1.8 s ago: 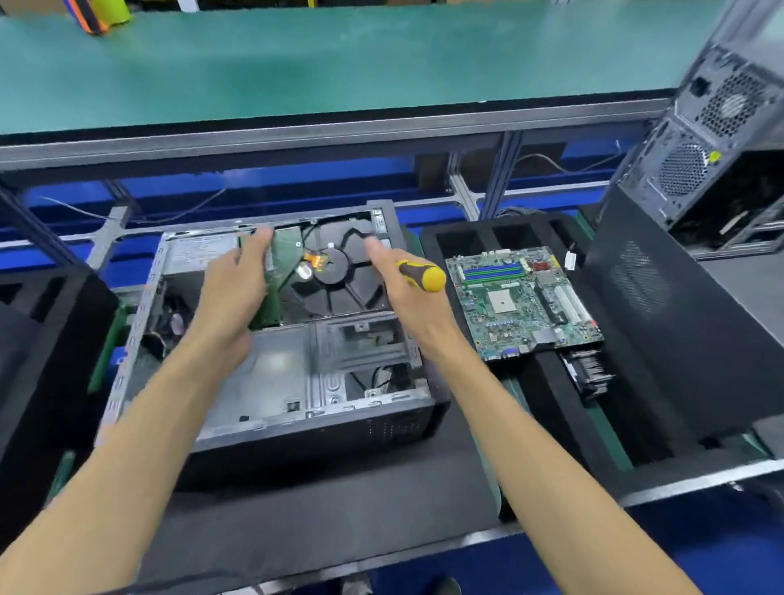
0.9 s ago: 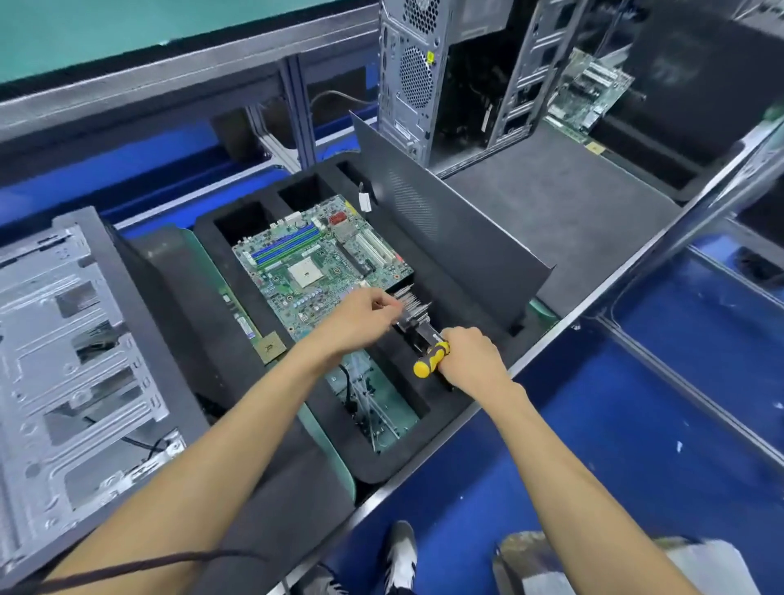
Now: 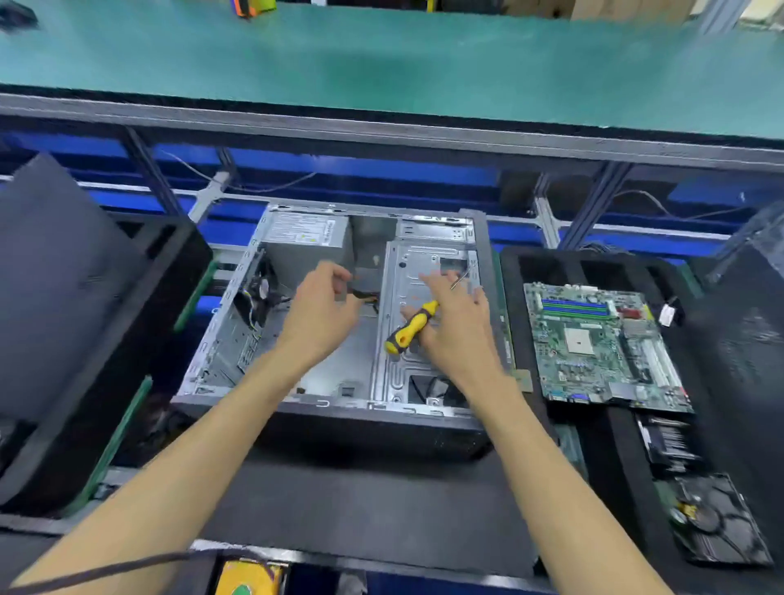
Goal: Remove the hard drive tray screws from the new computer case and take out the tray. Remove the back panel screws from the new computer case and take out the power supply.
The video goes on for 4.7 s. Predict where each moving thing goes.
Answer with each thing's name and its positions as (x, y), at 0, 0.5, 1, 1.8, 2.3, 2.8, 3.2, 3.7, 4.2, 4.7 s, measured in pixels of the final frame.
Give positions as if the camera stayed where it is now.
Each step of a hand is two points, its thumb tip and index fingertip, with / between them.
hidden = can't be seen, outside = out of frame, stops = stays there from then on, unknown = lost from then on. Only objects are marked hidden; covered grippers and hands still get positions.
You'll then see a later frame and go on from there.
open metal computer case: (349, 325) (360, 334) (405, 317) (400, 308) (370, 313) (378, 311) (380, 302) (392, 306) stops
yellow and black screwdriver: (413, 328) (426, 321) (433, 285) (450, 357) (464, 321) (470, 310) (473, 292) (291, 364) (254, 435) (267, 439)
left hand: (347, 297)/(347, 283) (258, 305)/(258, 303) (315, 362)/(280, 334) (336, 309)/(319, 337) (345, 335)/(335, 369) (335, 325)/(331, 354) (361, 319)/(357, 347) (305, 357)/(309, 359) (261, 429)/(269, 443) (273, 420)/(282, 434)
right hand: (406, 310)/(419, 276) (424, 327)/(476, 272) (405, 278)/(436, 248) (432, 323)/(441, 307) (451, 304)/(464, 275) (472, 316)/(495, 267) (480, 301)/(475, 275) (326, 324)/(308, 264) (289, 375)/(279, 380) (287, 377)/(270, 380)

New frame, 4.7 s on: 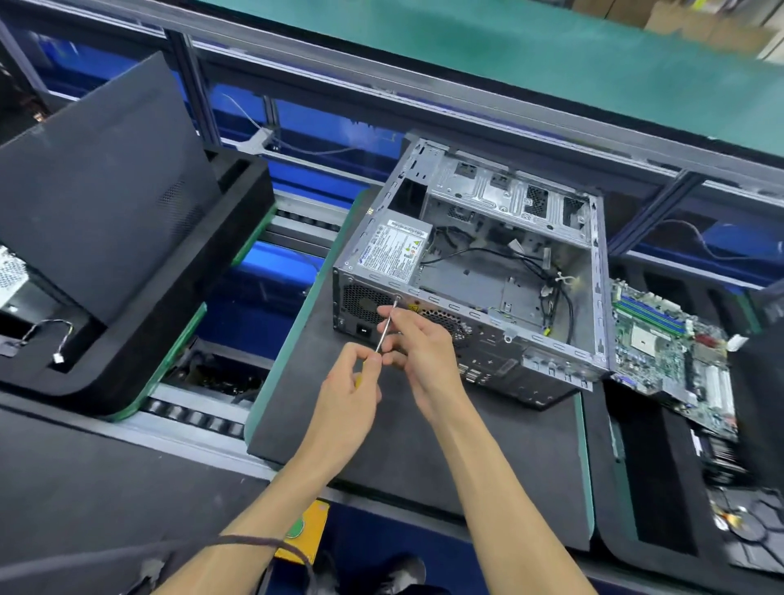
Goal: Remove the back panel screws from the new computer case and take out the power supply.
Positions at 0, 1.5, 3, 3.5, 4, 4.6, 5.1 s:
yellow and black screwdriver: (368, 368) (349, 348) (358, 372) (365, 350) (364, 357) (363, 356) (360, 364)
left hand: (375, 352)/(382, 366) (359, 349)/(349, 359) (369, 342)/(395, 358) (382, 352)/(383, 379) (377, 358)/(370, 361) (374, 358)/(369, 364) (368, 366)/(365, 372)

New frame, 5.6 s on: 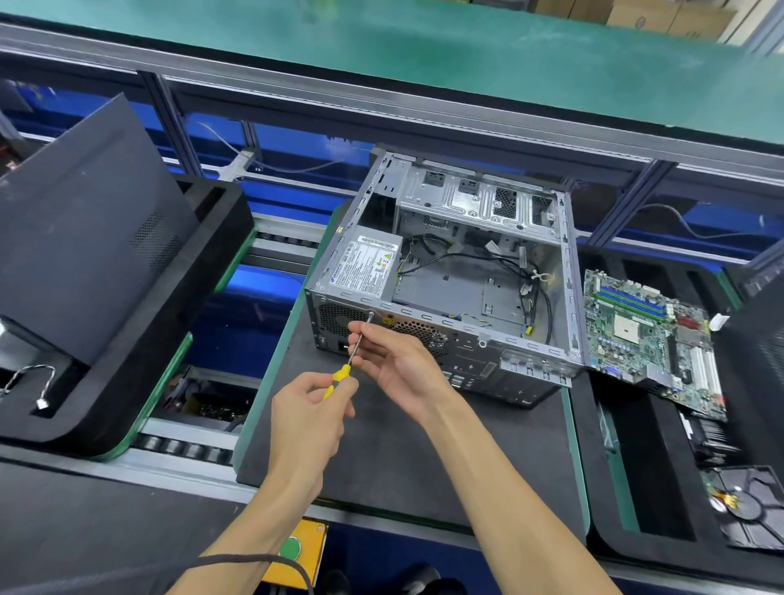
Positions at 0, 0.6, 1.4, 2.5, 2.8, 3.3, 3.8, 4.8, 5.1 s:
yellow and black screwdriver: (339, 378) (326, 396) (331, 401) (330, 398) (322, 395) (310, 410) (324, 400) (279, 370) (279, 374)
small silver screw: (371, 314) (371, 314) (371, 314) (367, 316) (365, 317) (353, 373) (342, 424) stops
left hand: (348, 378)/(346, 384) (334, 371)/(351, 390) (354, 374)/(358, 397) (331, 372)/(354, 396) (335, 370)/(359, 389) (317, 382)/(339, 410) (320, 376)/(339, 400) (295, 368)/(282, 377) (277, 360)/(302, 369)
right hand: (359, 327)/(344, 327) (357, 324)/(350, 327) (353, 332)/(352, 333) (363, 317)/(353, 316) (362, 317)/(355, 317) (367, 394)/(379, 418) (348, 332)/(319, 346) (312, 307)/(288, 312) (309, 311)/(293, 311)

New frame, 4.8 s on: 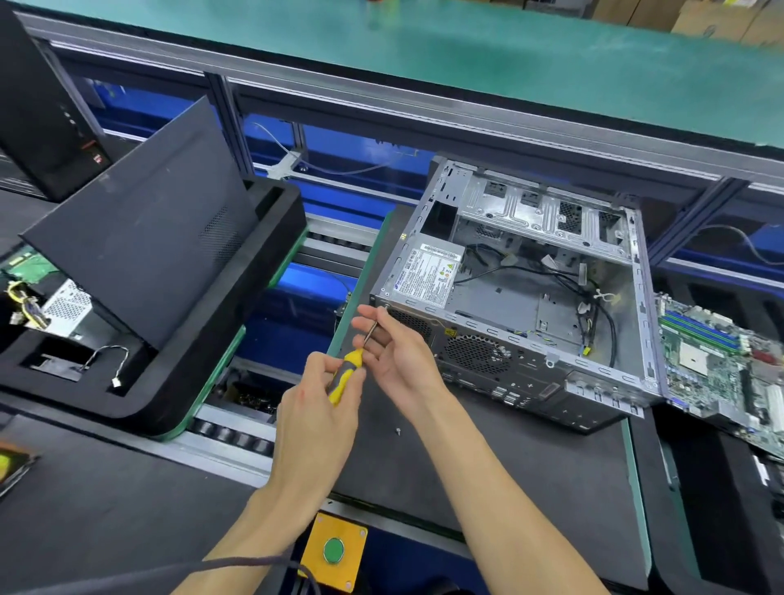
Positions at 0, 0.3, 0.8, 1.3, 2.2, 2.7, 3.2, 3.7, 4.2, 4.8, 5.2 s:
yellow and black screwdriver: (347, 372) (345, 376) (348, 355) (355, 373) (354, 379) (349, 387) (343, 370) (329, 371) (336, 425) (367, 457) (368, 421)
left hand: (362, 372)/(349, 379) (345, 362)/(367, 373) (353, 362)/(339, 376) (355, 361)/(375, 370) (361, 354)/(374, 372) (351, 356)/(381, 388) (358, 365)/(367, 389) (340, 353)/(364, 374) (335, 412)/(340, 443) (368, 446)/(364, 474) (376, 420)/(374, 439)
right hand: (376, 312)/(354, 314) (374, 316)/(358, 314) (416, 288)/(421, 259) (416, 296)/(417, 270) (374, 334)/(348, 332) (366, 328)/(357, 331) (369, 320)/(356, 318) (384, 309)/(363, 307) (399, 379)/(404, 401) (416, 424)/(439, 451) (392, 398)/(374, 401)

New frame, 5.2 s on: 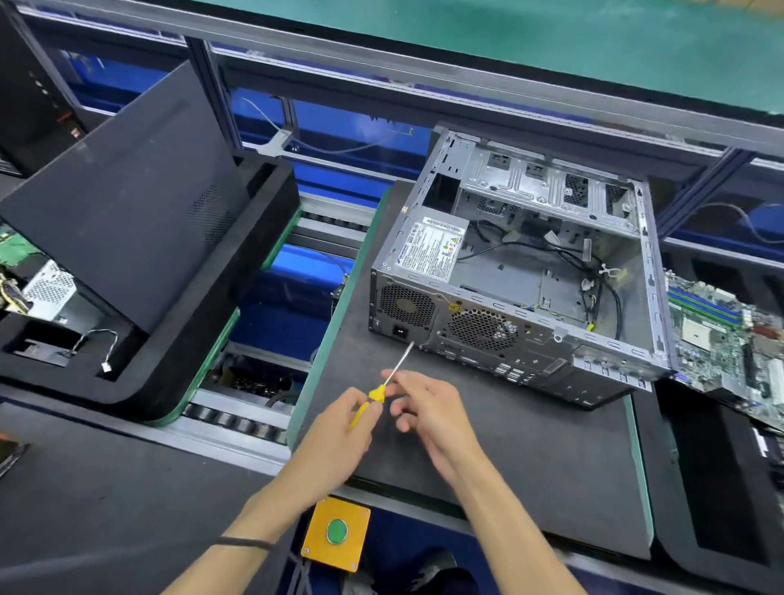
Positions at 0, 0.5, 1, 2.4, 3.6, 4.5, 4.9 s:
yellow and black screwdriver: (370, 401) (358, 388) (351, 377) (348, 381) (343, 379) (337, 371) (334, 381)
left hand: (378, 400)/(376, 419) (359, 389)/(358, 403) (352, 374)/(354, 389) (356, 386)/(341, 389) (344, 373)/(364, 380) (331, 375)/(339, 381) (318, 377)/(336, 388)
right hand: (394, 378)/(376, 381) (372, 366)/(354, 372) (364, 352)/(350, 359) (363, 355)/(349, 362) (363, 340)/(355, 341) (360, 331)/(357, 334) (360, 331)/(354, 333)

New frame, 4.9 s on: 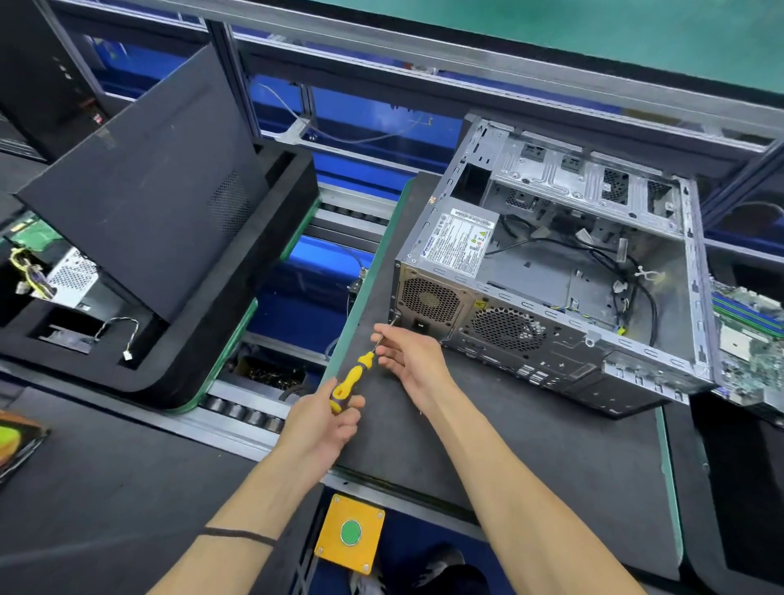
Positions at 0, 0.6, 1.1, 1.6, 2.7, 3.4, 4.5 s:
yellow and black screwdriver: (352, 379) (362, 383) (362, 383) (349, 394) (413, 404) (416, 396) (419, 402)
left hand: (336, 375)/(354, 387) (338, 368)/(354, 385) (345, 378)/(352, 388) (345, 390)/(350, 406) (418, 416)/(406, 420) (419, 405)/(407, 409) (438, 447)/(407, 441)
right hand: (379, 329)/(374, 331) (385, 327)/(381, 330) (386, 325)/(383, 327) (395, 322)/(386, 322) (425, 362)/(415, 385) (433, 354)/(423, 379) (435, 354)/(424, 374)

